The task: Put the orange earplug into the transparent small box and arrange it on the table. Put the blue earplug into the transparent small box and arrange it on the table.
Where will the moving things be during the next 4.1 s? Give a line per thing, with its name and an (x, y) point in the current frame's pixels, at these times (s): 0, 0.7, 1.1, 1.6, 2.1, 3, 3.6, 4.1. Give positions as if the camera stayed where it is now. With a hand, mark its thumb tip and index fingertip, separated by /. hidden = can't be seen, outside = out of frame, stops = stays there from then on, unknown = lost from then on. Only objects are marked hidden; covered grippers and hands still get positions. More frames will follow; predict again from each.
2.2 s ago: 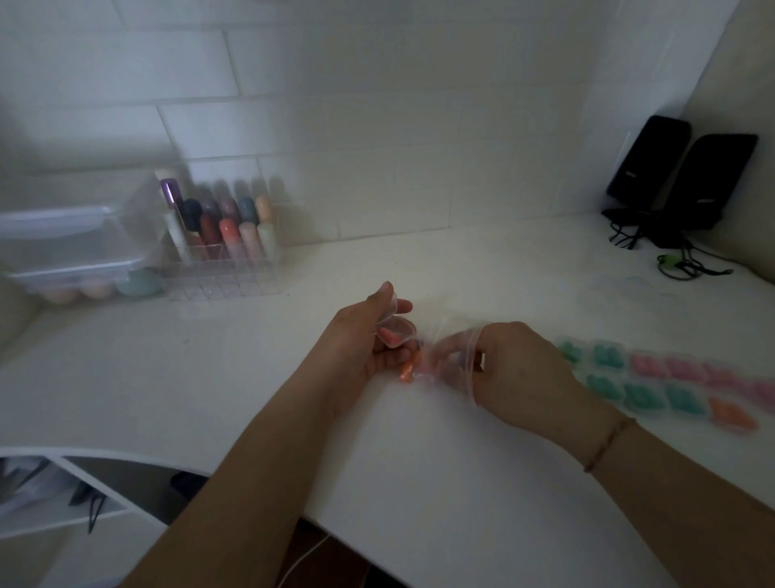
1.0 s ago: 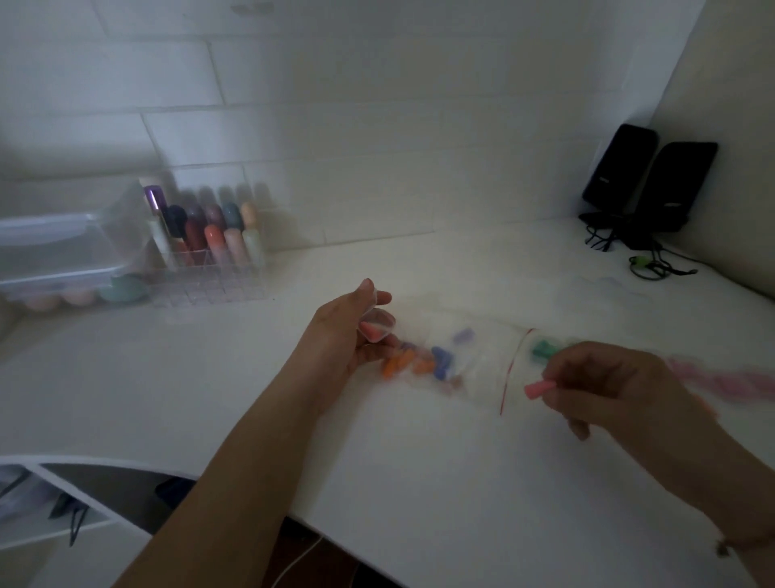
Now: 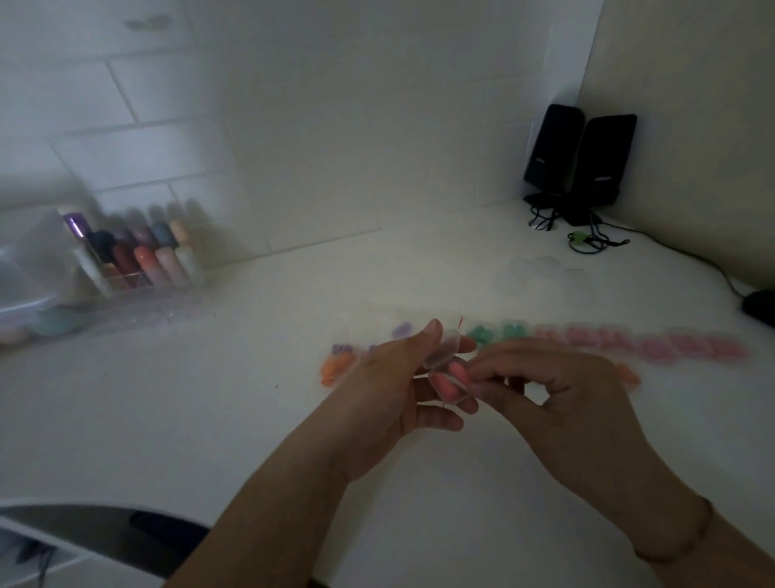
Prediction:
small clear box with pinkish-orange earplugs: (451, 381) (489, 386) (671, 315) (670, 375) (637, 374) stops
small clear box for blue earplugs: hidden hidden hidden hidden hidden (496, 275) (348, 293) (364, 306)
left hand: (438, 326)/(477, 349) (494, 377)/(492, 291) (620, 413)/(605, 364) (696, 475)/(663, 435) (336, 262)/(330, 261) (318, 297)/(314, 287) (326, 284)/(367, 280) (345, 296)/(370, 305)
right hand: (471, 383)/(461, 377) (488, 368)/(481, 374) (661, 298)/(653, 289) (676, 367)/(694, 385) (579, 353)/(581, 352) (485, 285)/(475, 257) (383, 290)/(382, 277) (391, 303)/(399, 312)

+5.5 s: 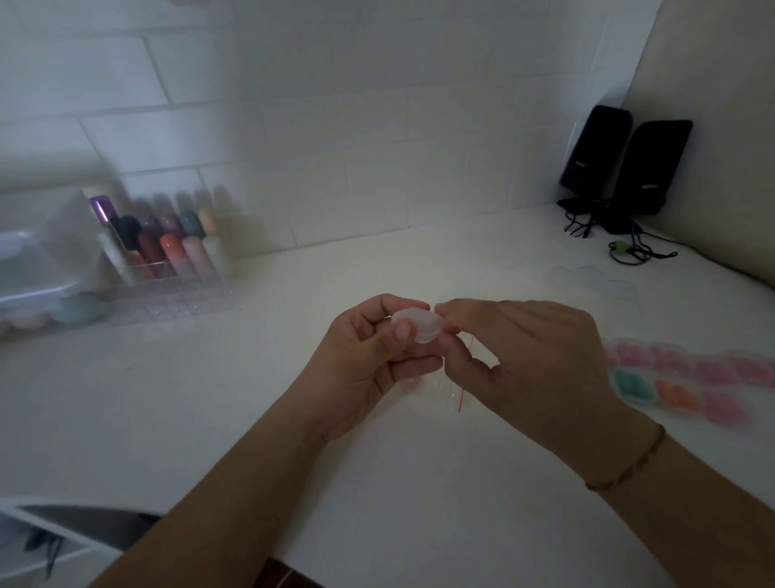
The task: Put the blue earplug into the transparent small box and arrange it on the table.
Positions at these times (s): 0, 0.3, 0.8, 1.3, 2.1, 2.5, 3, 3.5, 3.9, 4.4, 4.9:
clear zip bag of earplugs: (434, 390) (434, 390) (434, 390) (403, 358) (471, 364) (455, 392) (455, 392) (460, 371) (440, 371) (462, 383) (462, 383)
small clear box for blue earplugs: (417, 325) (421, 329) (315, 293) (324, 304) (347, 306) (422, 337) (397, 327) (363, 316) (371, 317) (389, 319) (414, 329)
blue earplug: (398, 369) (398, 369) (398, 369) (405, 368) (560, 370) (433, 329) (413, 332) (356, 322) (363, 324) (383, 324) (417, 335)
blue earplug: (399, 354) (399, 354) (399, 354) (399, 354) (399, 354) (399, 354) (399, 354) (399, 354) (440, 371) (561, 305) (428, 327)
left hand: (421, 320)/(435, 312) (426, 333)/(436, 316) (323, 274)/(336, 278) (316, 276)/(339, 291) (332, 267)/(378, 296) (401, 292)/(457, 332) (381, 284)/(435, 316) (349, 281)/(396, 301) (354, 282)/(403, 304) (371, 280)/(424, 303) (395, 294)/(455, 317)
right hand: (452, 317)/(450, 316) (452, 314)/(455, 325) (480, 354)/(490, 367) (419, 364)/(394, 354) (555, 392)/(554, 365) (434, 330)/(422, 324) (499, 273)/(493, 268) (465, 366)/(455, 370) (438, 352)/(450, 359) (559, 308)/(563, 306) (428, 322)/(437, 339)

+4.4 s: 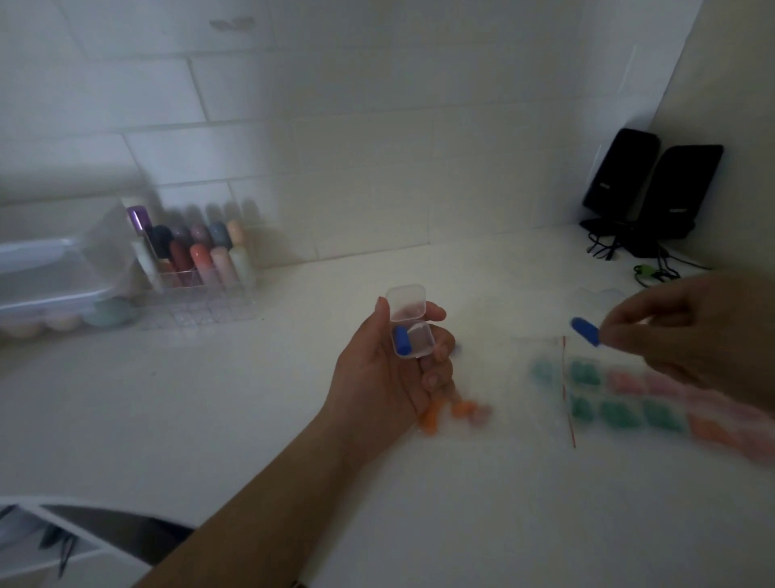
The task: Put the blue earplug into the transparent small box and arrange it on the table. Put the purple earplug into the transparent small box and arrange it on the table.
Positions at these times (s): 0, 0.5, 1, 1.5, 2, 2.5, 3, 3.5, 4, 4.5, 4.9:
clear zip bag of earplugs: (499, 390) (499, 390) (499, 390) (499, 390) (499, 390) (499, 390) (499, 390) (485, 386) (453, 365) (444, 367) (444, 367)
small clear box for blue earplugs: (412, 337) (437, 349) (428, 347) (443, 344) (532, 356) outside outside stops
blue earplug: (402, 341) (435, 353) (420, 352) (436, 343) (518, 358) outside hidden hidden hidden hidden hidden
blue earplug: (586, 330) (446, 345) (438, 341) (449, 340) (573, 362) outside hidden hidden hidden hidden hidden
small clear box for purple earplugs: hidden hidden hidden hidden hidden hidden hidden hidden (657, 326) (607, 387) (602, 388)
left hand: (395, 298)/(448, 322) (419, 313)/(480, 339) (411, 302)/(472, 328) (448, 343)/(441, 290) (472, 375)/(461, 324) (770, 505)/(754, 429) (768, 462)/(759, 446) (557, 443)/(565, 437) (485, 440)/(493, 443) (596, 363)/(643, 399) (615, 395)/(602, 367)
right hand: (587, 335)/(592, 333) (453, 343)/(462, 361) (446, 344)/(454, 358) (470, 329)/(463, 325) (540, 344)/(525, 348) outside outside (744, 369)/(755, 354) (646, 334)/(665, 324) (610, 408)/(617, 373) (600, 397)/(607, 367)

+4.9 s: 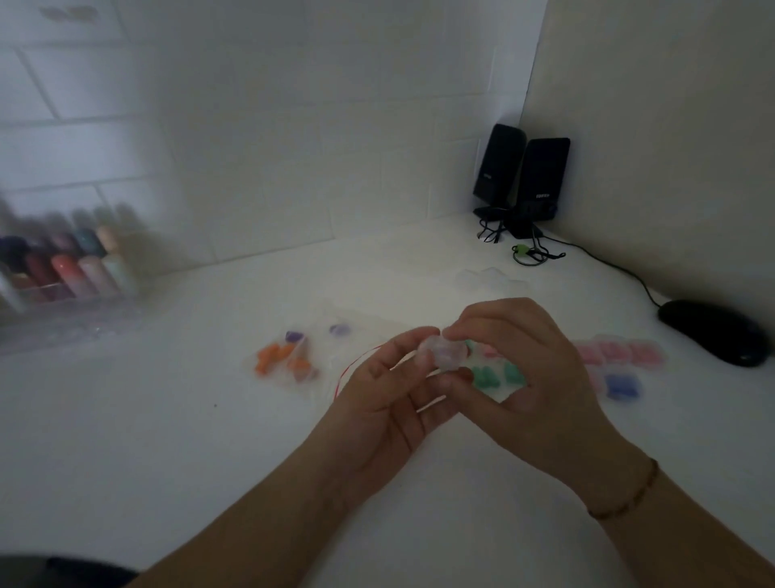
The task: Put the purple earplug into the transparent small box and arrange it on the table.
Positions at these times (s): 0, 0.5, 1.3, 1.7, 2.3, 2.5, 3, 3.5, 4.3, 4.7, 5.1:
clear zip bag of earplugs: (321, 354) (321, 354) (321, 354) (321, 354) (325, 356) (326, 363) (246, 375) (246, 375) (246, 375) (260, 369) (257, 366)
small clear box for purple earplugs: (443, 353) (437, 347) (447, 366) (414, 378) (260, 305) (254, 306) (228, 298) (238, 296) (234, 303) (229, 302) (241, 305)
purple earplug: (339, 329) (339, 329) (339, 329) (339, 329) (339, 329) (339, 329) (338, 273) (238, 304) (232, 304) (226, 304) (237, 307)
left hand: (441, 356)/(451, 336) (428, 347)/(459, 341) (472, 387)/(451, 367) (422, 402)/(443, 373) (289, 325)/(274, 316) (277, 329)/(259, 323) (219, 249)/(241, 284) (222, 258)/(274, 301) (228, 266)/(236, 290) (224, 270)/(229, 291) (234, 270)/(242, 292)
right hand: (444, 361)/(447, 334) (460, 356)/(454, 325) (467, 352)/(466, 362) (482, 351)/(471, 359) (414, 299)/(392, 297) (372, 319)/(358, 309) (338, 276)/(331, 262) (232, 315)/(246, 308) (351, 351)/(359, 354) (326, 388)/(329, 381) (294, 359)/(305, 371)

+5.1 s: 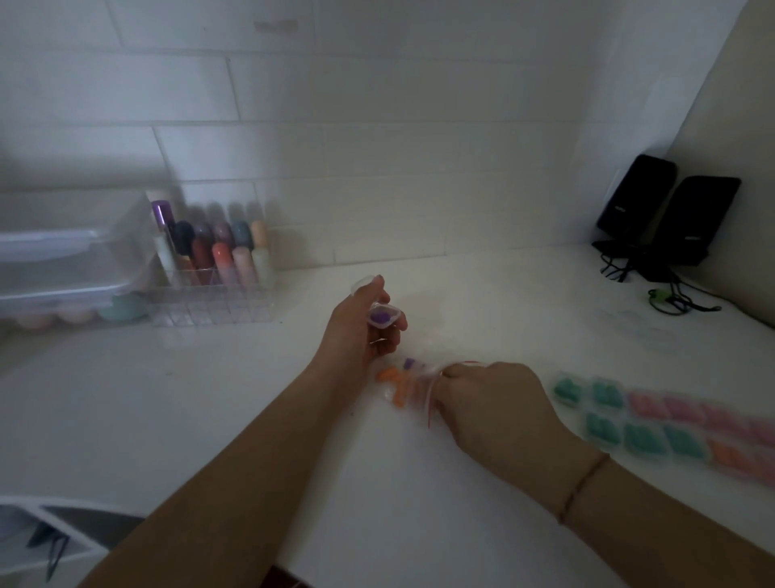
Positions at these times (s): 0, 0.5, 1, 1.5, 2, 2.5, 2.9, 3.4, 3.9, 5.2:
clear zip bag of earplugs: (414, 386) (419, 374) (429, 372) (461, 390) (464, 399) stops
small clear box for purple earplugs: (383, 316) (393, 323) (393, 324) (403, 327) (498, 343) (557, 395) (575, 406) (571, 410) (563, 405) outside
purple earplug: (380, 318) (390, 325) (392, 325) (402, 332) (501, 353) (568, 406) (576, 413) (576, 419) (569, 410) outside
purple earplug: (411, 364) (443, 380) (485, 400) (541, 427) (662, 389) (602, 399) (594, 409) (593, 397) (569, 403) outside
left hand: (381, 281)/(386, 303) (395, 286)/(396, 310) (399, 282)/(400, 313) (403, 278)/(413, 313) (487, 285)/(526, 333) (558, 341)/(575, 378) (577, 355)/(586, 381) (565, 354)/(594, 390) (575, 423)/(586, 366) outside
right hand: (437, 382)/(437, 394) (452, 391)/(462, 390) (446, 354)/(449, 343) (526, 441)/(551, 432) (718, 439)/(664, 381) (598, 421)/(615, 398) (579, 427)/(615, 418) (585, 412)/(608, 401) (652, 377)/(625, 382) outside

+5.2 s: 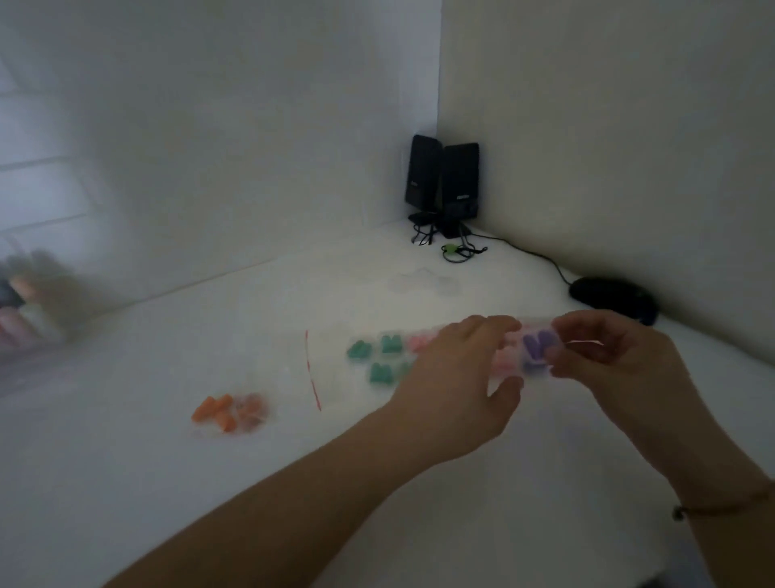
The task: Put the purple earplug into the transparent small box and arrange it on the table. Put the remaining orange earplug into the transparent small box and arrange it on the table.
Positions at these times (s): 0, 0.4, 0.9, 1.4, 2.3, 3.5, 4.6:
small clear box for purple earplugs: (540, 348) (573, 359) (565, 359) (565, 359) (565, 359) (565, 359) hidden
small empty clear box: hidden hidden hidden hidden (267, 303) (212, 339) (156, 351)
left hand: (517, 370)/(520, 326) (571, 354)/(558, 363) (471, 427)/(476, 434) (290, 423)/(289, 359) (199, 333)/(237, 316) (171, 329)/(232, 317) (187, 353)/(175, 362)
right hand: (539, 345)/(549, 332) (570, 351)/(582, 343) (567, 348)/(579, 343) (401, 311)/(405, 296) (262, 319)/(248, 282) (243, 332)/(252, 335) (263, 363)/(275, 369)

